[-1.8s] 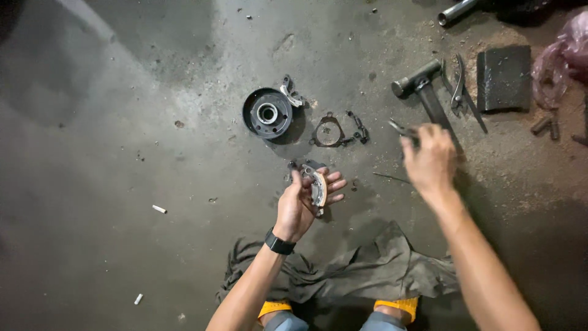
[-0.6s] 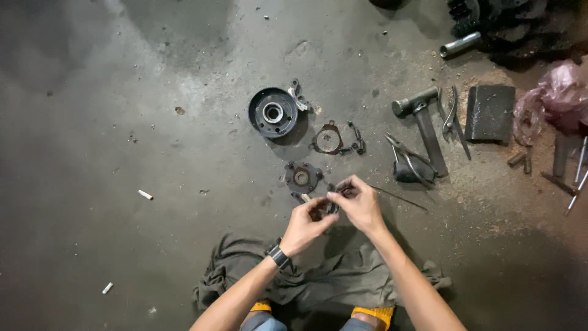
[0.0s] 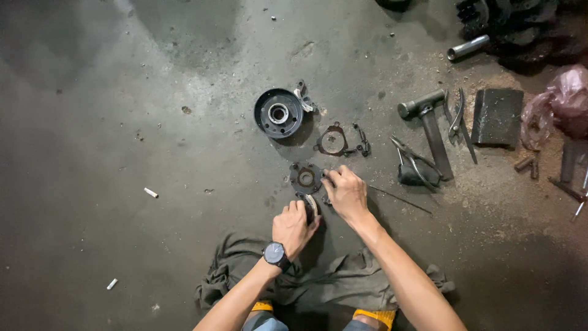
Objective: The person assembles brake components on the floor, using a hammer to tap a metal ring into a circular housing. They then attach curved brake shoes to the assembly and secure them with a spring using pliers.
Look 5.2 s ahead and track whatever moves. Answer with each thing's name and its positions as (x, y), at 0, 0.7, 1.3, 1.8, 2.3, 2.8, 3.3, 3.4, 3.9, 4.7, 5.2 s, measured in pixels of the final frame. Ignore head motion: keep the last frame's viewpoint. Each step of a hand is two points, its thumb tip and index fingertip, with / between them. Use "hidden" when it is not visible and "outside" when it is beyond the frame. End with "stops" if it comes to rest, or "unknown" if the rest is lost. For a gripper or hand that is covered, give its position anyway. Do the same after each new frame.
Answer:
curved brake shoe: (311, 207) (325, 204) stops
curved brake shoe: (296, 192) (279, 182) (265, 176) (265, 176) (265, 176) (265, 176) (265, 176) (265, 176) (267, 174) (281, 159) (278, 164)
curved brake shoe: (305, 98) (299, 108) (340, 159) (326, 171) (311, 195) (321, 179) (321, 182) (321, 182) (323, 169) (334, 180) (334, 180)
left hand: (319, 218)/(300, 211) (276, 191)/(275, 170) (302, 168)/(304, 159) (299, 175)/(307, 180) (304, 199)/(305, 201) (298, 193)/(302, 183) (308, 195)/(314, 188) (307, 196)/(314, 189) (290, 192)/(292, 181) (286, 186)/(291, 169) (305, 186)/(306, 173)
right hand: (323, 182)/(326, 174) (306, 125)/(312, 98) (361, 160)/(341, 161) (354, 167)/(339, 167) (313, 203)/(312, 192) (320, 162)/(329, 154) (322, 167)/(330, 162) (321, 168)/(329, 162) (323, 168)/(323, 157) (360, 159)/(360, 153) (364, 161)/(364, 154)

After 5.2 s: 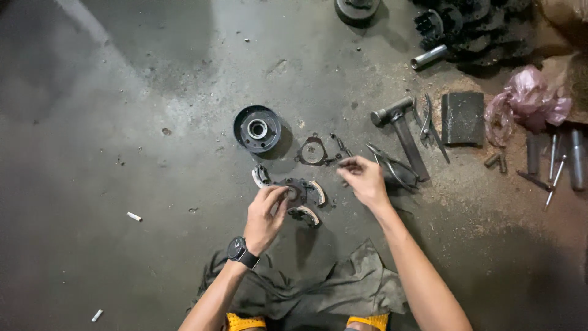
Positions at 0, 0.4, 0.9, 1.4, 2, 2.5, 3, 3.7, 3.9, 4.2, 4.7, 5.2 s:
left hand: (286, 200)/(286, 187) (301, 196)/(310, 194) (294, 205)/(296, 202) (290, 208)/(292, 206) (290, 203)/(291, 198) (294, 198)/(295, 193) (294, 198)/(297, 192) (300, 202)/(304, 195) (296, 201)/(304, 195) (298, 205)/(303, 201) (303, 213)/(305, 214) (290, 206)/(294, 205)
right hand: (342, 172)/(342, 165) (316, 199)/(313, 188) (307, 192)/(308, 183) (290, 185)/(289, 177) (337, 147)/(341, 141) (340, 141)/(342, 136) (327, 156)/(327, 148) (319, 195)/(315, 198) (316, 199)/(314, 193) (307, 210)/(305, 200) (308, 217)/(308, 207) (306, 208)/(308, 199)

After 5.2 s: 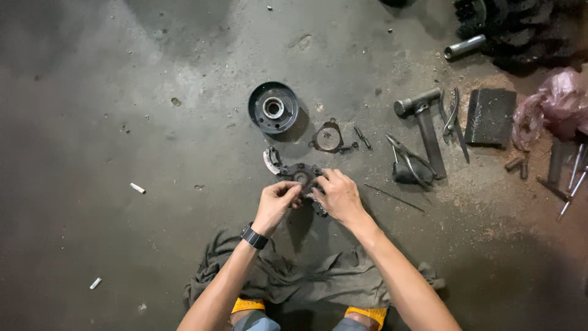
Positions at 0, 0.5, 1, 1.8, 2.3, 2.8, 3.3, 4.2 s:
left hand: (297, 188)/(301, 187) (300, 190)/(303, 189) (308, 186)/(312, 184) (309, 185)/(314, 187) (306, 184)/(313, 189) (305, 187)/(312, 184) (307, 190)/(311, 185) (298, 196)/(302, 194)
right hand: (314, 192)/(318, 183) (342, 167)/(342, 158) (345, 165)/(346, 156) (317, 194)/(319, 182) (318, 192)/(319, 181) (317, 193)/(318, 181) (318, 194)/(319, 185) (307, 200)/(307, 190)

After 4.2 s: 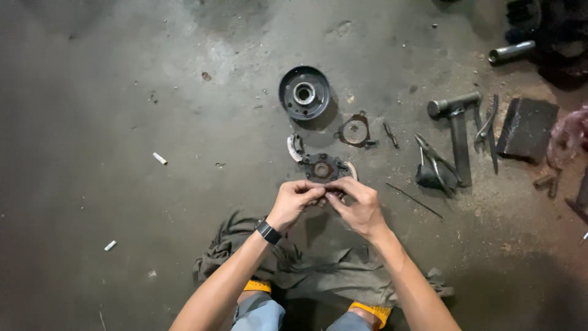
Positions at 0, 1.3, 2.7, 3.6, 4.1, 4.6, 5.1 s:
curved brake shoe: (338, 199) (338, 199) (338, 199) (350, 198) stops
curved brake shoe: (295, 148) (301, 145) (311, 149) (305, 164) (304, 169) stops
curved brake shoe: (350, 171) (340, 165) (346, 165) (338, 156) stops
left hand: (319, 188)/(323, 187) (305, 154)/(291, 145) (310, 160)/(306, 134) (311, 173)/(297, 157) (307, 191)/(302, 151) (308, 191)/(302, 151) (304, 188)/(304, 155)
right hand: (331, 193)/(331, 183) (335, 164)/(342, 156) (342, 166)/(349, 163) (348, 162)/(353, 154) (336, 169)/(339, 165) (338, 172)/(338, 164) (348, 161)/(354, 162)

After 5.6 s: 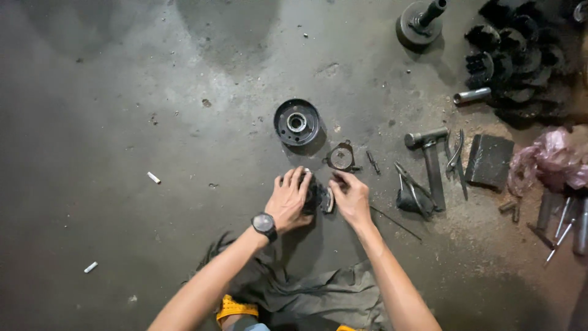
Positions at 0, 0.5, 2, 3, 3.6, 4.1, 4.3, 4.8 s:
curved brake shoe: (328, 200) (332, 191) (316, 177) (342, 189) (345, 183) (339, 190) (341, 187) (345, 186)
curved brake shoe: (307, 173) (304, 174) (313, 208) (341, 226) (347, 221) (336, 228) (341, 227) (345, 219)
round dark backing plate: (312, 195) (312, 193) (311, 192) (333, 208) (336, 207) (332, 211) (331, 210) (335, 207)
left hand: (306, 222)/(310, 174) (303, 222)/(300, 172) (312, 226)/(301, 166) (341, 244)/(340, 173) (341, 253)/(332, 168) (334, 247)/(336, 179) (335, 246)/(338, 175) (341, 251)/(336, 171)
right hand: (328, 185)/(331, 173) (334, 193)/(341, 193) (310, 220)/(325, 167) (339, 232)/(346, 174) (348, 240)/(345, 171) (335, 242)/(339, 179) (338, 241)/(343, 174) (347, 231)/(341, 176)

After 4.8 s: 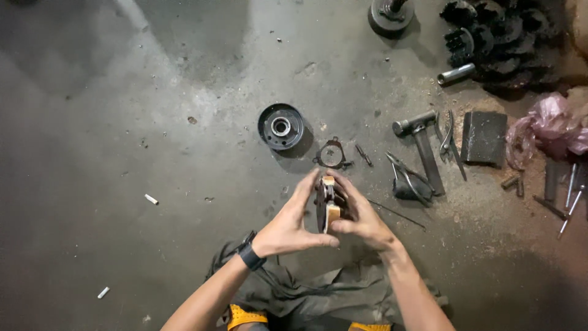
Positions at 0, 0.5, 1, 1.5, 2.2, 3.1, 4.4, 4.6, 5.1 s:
curved brake shoe: (329, 183) (329, 188) (324, 194) (335, 187) (330, 198) (325, 197) (313, 172) stops
curved brake shoe: (333, 215) (331, 226) (330, 232) (376, 213) (374, 216) (368, 211) (336, 183) (335, 188) (335, 188)
round dark backing plate: (322, 204) (323, 209) (323, 217) (346, 213) (345, 222) (343, 217) (321, 185) stops
small dark coil spring: (347, 164) (347, 164) (347, 164) (347, 164) (347, 164) (347, 164) (330, 195) (325, 202) (323, 204)
left hand: (333, 247)/(316, 169) (333, 246)/(327, 178) (318, 214)/(321, 185) (314, 213)/(311, 174) (339, 256)/(325, 184) (337, 248)/(324, 185) (314, 209)/(319, 183) (315, 212)/(323, 201) (311, 207)/(311, 201)
right hand: (334, 227)/(326, 174) (331, 237)/(331, 178) (328, 246)/(323, 182) (373, 213)/(335, 184) (383, 202)/(364, 201) (376, 198)/(360, 198) (338, 194)/(336, 191) (331, 202)/(328, 208) (353, 195)/(348, 194)

